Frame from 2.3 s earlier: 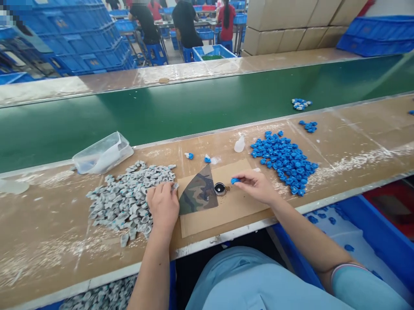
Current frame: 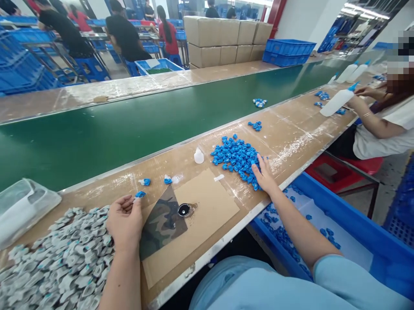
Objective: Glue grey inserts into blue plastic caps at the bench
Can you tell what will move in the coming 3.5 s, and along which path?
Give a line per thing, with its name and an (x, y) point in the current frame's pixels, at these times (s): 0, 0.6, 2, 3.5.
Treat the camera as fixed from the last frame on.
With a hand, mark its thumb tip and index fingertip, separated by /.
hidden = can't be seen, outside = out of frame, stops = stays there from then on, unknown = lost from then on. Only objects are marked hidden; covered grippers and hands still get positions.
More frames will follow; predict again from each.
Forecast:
blue plastic cap: (140, 195) (145, 195) (144, 186) (144, 186)
grey insert: (135, 198) (139, 198) (136, 188) (136, 188)
blue plastic cap: hidden (228, 200) (225, 198) (190, 206)
grey insert: hidden hidden (114, 271) (174, 239)
pile of blue plastic caps: (238, 158) (233, 159) (227, 164) (227, 164)
left hand: (140, 198)/(131, 197) (145, 198)/(137, 197) (119, 265)/(119, 258) (179, 242)/(176, 232)
right hand: (252, 165)/(255, 155) (226, 177)/(230, 163) (223, 202)/(219, 200) (190, 208)/(183, 208)

